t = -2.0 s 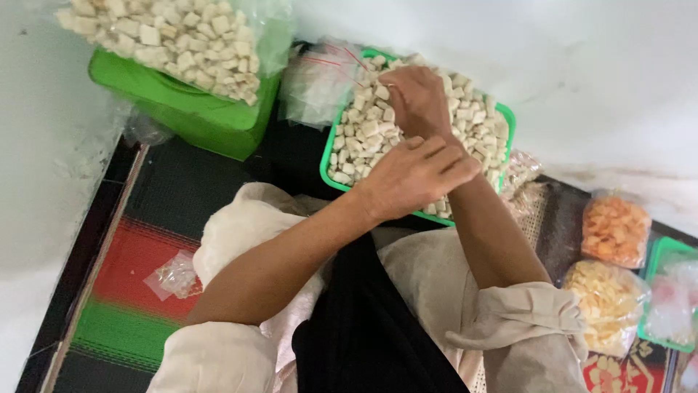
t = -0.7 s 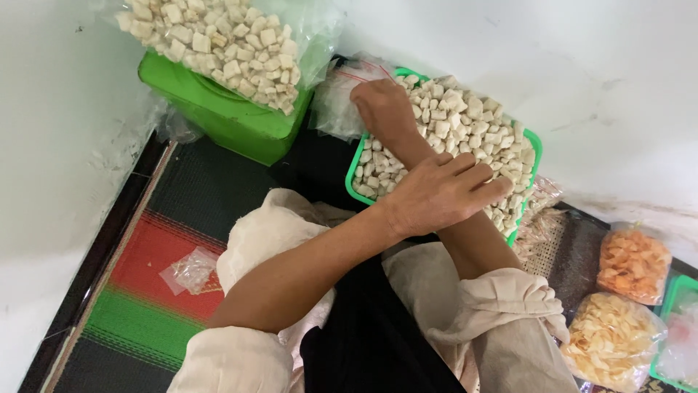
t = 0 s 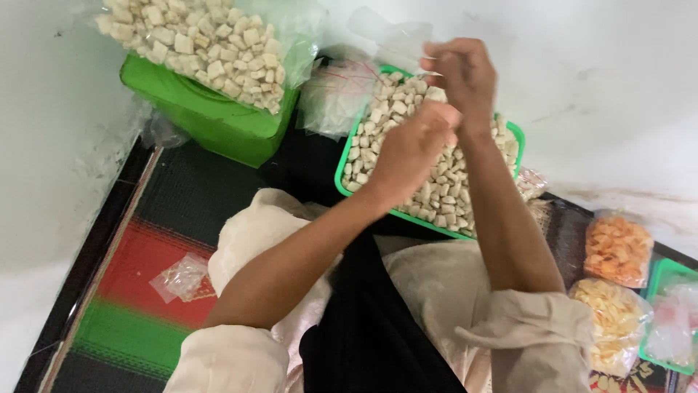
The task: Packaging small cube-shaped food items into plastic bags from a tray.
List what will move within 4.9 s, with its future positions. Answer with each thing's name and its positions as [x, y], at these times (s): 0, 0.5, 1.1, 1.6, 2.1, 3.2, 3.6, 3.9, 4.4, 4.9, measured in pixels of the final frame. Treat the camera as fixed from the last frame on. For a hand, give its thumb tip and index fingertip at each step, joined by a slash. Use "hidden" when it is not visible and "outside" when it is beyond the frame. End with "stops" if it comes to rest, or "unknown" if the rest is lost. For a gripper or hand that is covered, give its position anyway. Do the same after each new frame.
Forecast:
small clear zip bag with red seal: [401, 48] [448, 138] [467, 155] [474, 160] [477, 167] [461, 177] [459, 170] [452, 157] stops
left hand: [445, 126]/[454, 127] [446, 108]/[449, 112] [487, 160]/[472, 146] [478, 175]/[465, 161] [476, 182]/[471, 168] [439, 167]/[449, 164] [435, 160]/[446, 159] [430, 147]/[443, 148] [428, 146]/[437, 148] [429, 151]/[439, 153]
right hand: [443, 52]/[443, 53] [464, 166]/[459, 164] [517, 154]/[520, 140] [488, 175]/[489, 164] [485, 183]/[490, 179] [479, 178]/[478, 173] [480, 179]/[473, 171] [485, 197]/[475, 179] [460, 196]/[455, 183] [503, 162]/[496, 150]

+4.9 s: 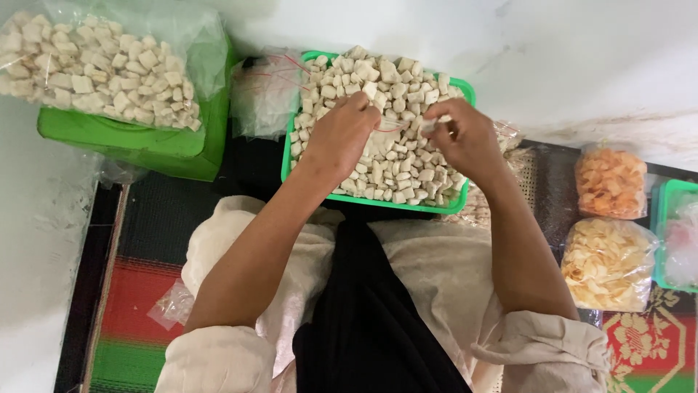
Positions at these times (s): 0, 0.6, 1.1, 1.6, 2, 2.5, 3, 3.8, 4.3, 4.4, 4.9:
small clear zip bag with red seal: [387, 133] [392, 140] [392, 143] [393, 142] [393, 149] [384, 119] [383, 115] [383, 115] [389, 135] [394, 139] [395, 142]
few off-white food cubes: [430, 128] [408, 127] [399, 134] hidden hidden hidden hidden hidden hidden hidden hidden
few off-white food cubes: hidden hidden hidden hidden hidden hidden hidden [380, 165] [434, 105] [421, 112] [403, 127]
left hand: [363, 130]/[372, 130] [368, 137]/[378, 137] [379, 134]/[381, 135] [383, 135]/[383, 140] [392, 143]/[389, 145] [370, 111]/[372, 110] [358, 107]/[367, 114] [354, 111]/[365, 112] [377, 126]/[377, 129] [381, 132]/[382, 135] [387, 136]/[383, 135]
right hand: [439, 124]/[427, 114] [408, 133]/[408, 119] [418, 133]/[398, 128] [408, 148]/[398, 138] [418, 152]/[406, 154] [423, 127]/[418, 120] [375, 177]/[383, 159] [375, 165]/[374, 157] [435, 109]/[441, 98] [422, 118]/[428, 103] [406, 131]/[404, 121]

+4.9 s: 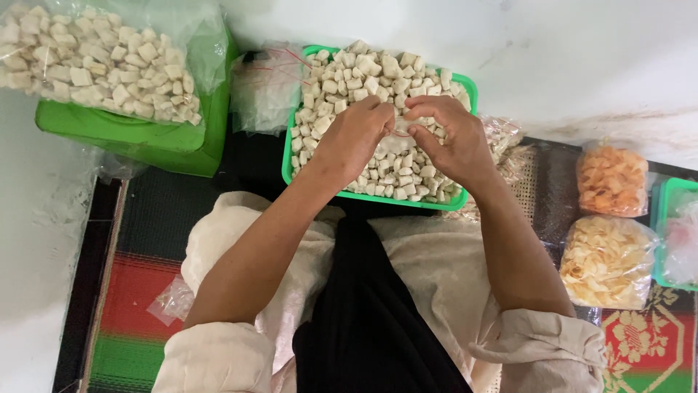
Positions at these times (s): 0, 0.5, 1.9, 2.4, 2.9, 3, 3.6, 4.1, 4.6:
small clear zip bag with red seal: [397, 138] [400, 126] [398, 119] [398, 119] [397, 120] [397, 120] [397, 121] [401, 127] [403, 139]
few off-white food cubes: hidden hidden hidden hidden hidden hidden hidden [437, 107] [409, 115]
left hand: [388, 131]/[385, 131] [385, 125]/[381, 125] [378, 119]/[376, 117] [380, 118]/[376, 117] [378, 121]/[375, 120] [379, 121]/[375, 119] [375, 122]/[374, 121] [380, 127]/[377, 126] [393, 133]/[390, 135]
right hand: [408, 126]/[406, 116] [421, 134]/[417, 107] [418, 159]/[411, 156] [411, 158]/[407, 156] [408, 165]/[407, 161] [409, 165]/[408, 160] [409, 158]/[406, 156] [447, 108]/[443, 95] [417, 128]/[413, 117]

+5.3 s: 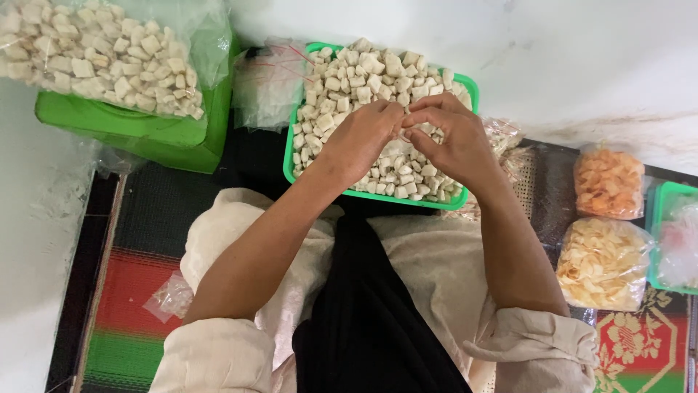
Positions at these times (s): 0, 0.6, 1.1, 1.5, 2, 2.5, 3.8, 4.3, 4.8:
small clear zip bag with red seal: [402, 138] [401, 134] [403, 117] [403, 116] [401, 118] [404, 138] [401, 125] stops
few off-white food cubes: hidden hidden hidden hidden [452, 123] [416, 116] hidden hidden hidden
left hand: [396, 136]/[391, 133] [396, 134]/[391, 128] [386, 119]/[378, 116] [383, 119]/[379, 115] [382, 121]/[378, 117] [392, 139]/[386, 133] [388, 129]/[380, 125] [386, 126]/[380, 121] [381, 122]/[377, 119]
right hand: [408, 131]/[404, 122] [414, 133]/[400, 117] [409, 171]/[406, 161] [404, 175]/[406, 162] [438, 128]/[431, 113] [420, 118]/[422, 108] [429, 138]/[420, 96] [403, 150]/[405, 126] [415, 139]/[414, 131]

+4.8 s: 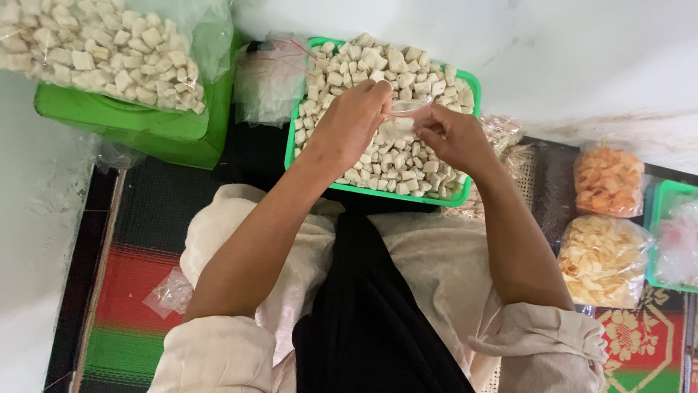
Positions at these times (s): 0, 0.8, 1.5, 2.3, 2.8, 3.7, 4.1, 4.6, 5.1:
small clear zip bag with red seal: [401, 120] [399, 114] [400, 135] [395, 137] [397, 119] [401, 120] [401, 133] [398, 135] [394, 142]
few off-white food cubes: hidden hidden hidden hidden hidden [438, 103] [413, 112] [405, 122] [400, 134]
left hand: [384, 118]/[381, 114] [380, 115]/[376, 111] [388, 129]/[386, 126] [384, 130]/[387, 127] [379, 120]/[375, 114] [381, 123]/[375, 117] [384, 130]/[382, 125] [383, 129]/[382, 124] [386, 132]/[385, 128]
right hand: [418, 135]/[416, 127] [410, 158]/[405, 150] [415, 121]/[412, 115] [421, 134]/[403, 137] [425, 135]/[413, 130] [448, 107]/[444, 95] [423, 115]/[422, 105] [418, 120]/[414, 114] [411, 129]/[405, 127]

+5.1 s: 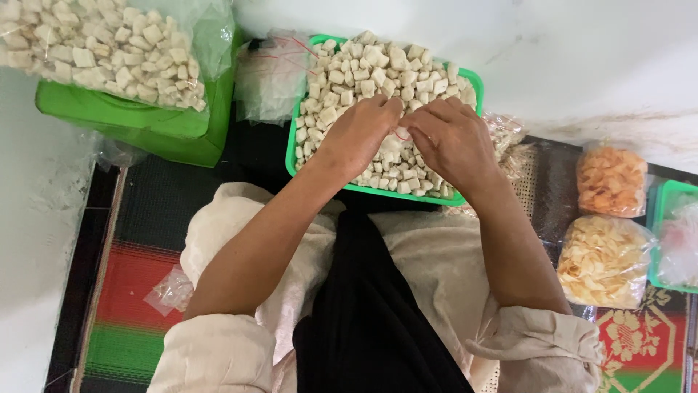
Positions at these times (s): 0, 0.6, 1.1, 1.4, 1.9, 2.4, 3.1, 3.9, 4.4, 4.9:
small clear zip bag with red seal: [395, 141] [396, 140] [397, 117] [396, 117] [394, 117] [394, 120] [397, 136] [398, 134] [393, 117] [393, 118]
few off-white food cubes: hidden hidden hidden hidden hidden [425, 115] [403, 124] hidden hidden hidden
left hand: [387, 130]/[386, 127] [389, 133]/[390, 125] [381, 118]/[379, 113] [382, 115]/[377, 112] [376, 116]/[373, 113] [374, 119]/[373, 116] [385, 132]/[382, 127] [387, 131]/[385, 131] [376, 118]/[374, 114] [373, 119]/[374, 114]
right hand: [412, 127]/[406, 125] [417, 130]/[402, 115] [450, 106]/[431, 99] [425, 142]/[418, 141] [422, 152]/[415, 144] [432, 119]/[428, 109] [410, 122]/[408, 118] [424, 117]/[398, 120] [410, 143]/[408, 137] [406, 144]/[407, 131]

